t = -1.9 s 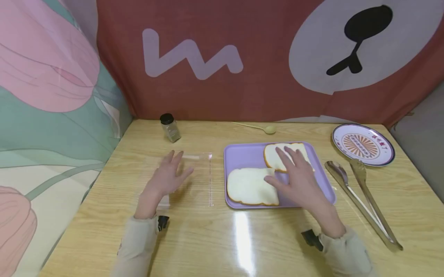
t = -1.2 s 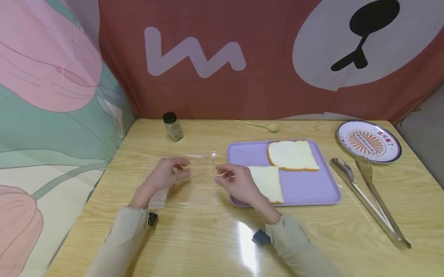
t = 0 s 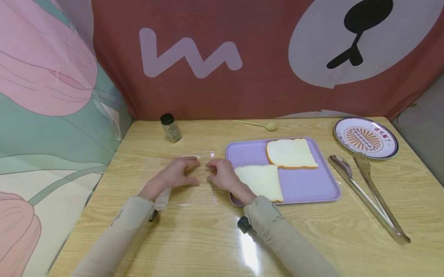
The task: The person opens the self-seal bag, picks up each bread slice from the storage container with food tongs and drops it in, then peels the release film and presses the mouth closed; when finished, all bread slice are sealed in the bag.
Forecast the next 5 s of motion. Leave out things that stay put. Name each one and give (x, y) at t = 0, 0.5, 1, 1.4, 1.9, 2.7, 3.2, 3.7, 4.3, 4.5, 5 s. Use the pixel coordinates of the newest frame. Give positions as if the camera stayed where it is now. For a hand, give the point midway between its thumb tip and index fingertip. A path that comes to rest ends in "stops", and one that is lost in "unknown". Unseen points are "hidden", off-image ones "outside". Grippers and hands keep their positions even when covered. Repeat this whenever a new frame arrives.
left hand: (202, 173) (205, 175) (205, 174) (205, 174) (205, 175) (204, 175) (205, 174) (204, 175) (199, 172) (197, 172) (192, 170)

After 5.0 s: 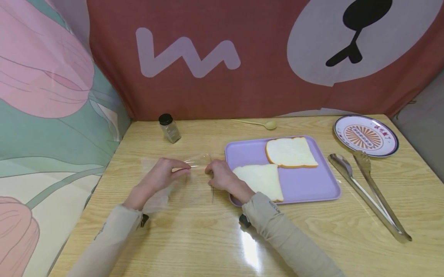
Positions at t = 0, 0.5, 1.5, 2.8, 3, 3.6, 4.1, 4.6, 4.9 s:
metal food tongs: (370, 194) (370, 194) (370, 194) (370, 194) (370, 194) (370, 185) (380, 185) (349, 181) (337, 187)
right hand: (209, 178) (209, 178) (214, 169) (373, 190) (375, 196) (385, 198) (386, 194) (364, 192) (354, 196)

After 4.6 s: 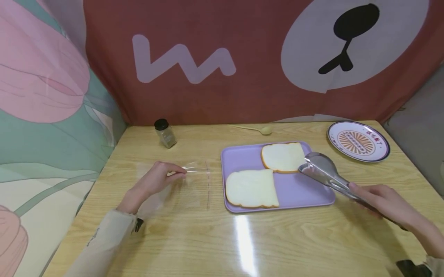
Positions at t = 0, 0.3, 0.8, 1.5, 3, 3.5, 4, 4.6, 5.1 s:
metal food tongs: (343, 185) (330, 192) (324, 190) (314, 190) (298, 184) (296, 184) (294, 184) (298, 183) (286, 185)
white bread slice: (251, 189) (251, 189) (251, 189) (251, 189) (251, 186) (250, 186) (249, 186) (250, 186) (238, 187)
purple plastic tray: (277, 177) (277, 177) (277, 177) (277, 177) (277, 177) (277, 177) (277, 177) (277, 177) (268, 179)
right hand: (357, 196) (348, 200) (342, 198) (330, 195) (316, 185) (308, 189) (309, 186) (314, 185) (300, 188)

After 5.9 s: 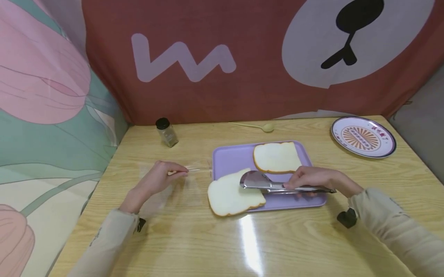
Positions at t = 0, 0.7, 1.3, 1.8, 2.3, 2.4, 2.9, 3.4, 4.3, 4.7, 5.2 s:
metal food tongs: (283, 187) (275, 193) (278, 197) (283, 186) (275, 182) (273, 183) (269, 186) (264, 186) (255, 184) (251, 184) (246, 185)
white bread slice: (235, 193) (228, 194) (230, 193) (235, 179) (227, 173) (226, 174) (223, 179) (218, 179) (210, 179) (206, 178) (201, 180)
right hand: (296, 192) (286, 198) (290, 203) (295, 194) (286, 190) (283, 191) (280, 194) (274, 193) (263, 190) (258, 190) (253, 191)

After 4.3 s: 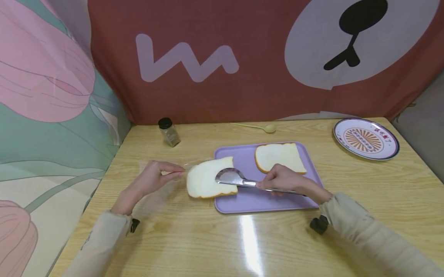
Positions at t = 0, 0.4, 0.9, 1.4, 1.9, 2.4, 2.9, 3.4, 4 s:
metal food tongs: (257, 185) (252, 184) (247, 185) (246, 185) (244, 187) (242, 185) (239, 185) stops
white bread slice: (212, 178) (207, 178) (203, 180) (202, 180) (199, 181) (197, 179) (195, 179) stops
right hand: (265, 191) (260, 190) (255, 192) (254, 192) (250, 192) (249, 191) (246, 192) stops

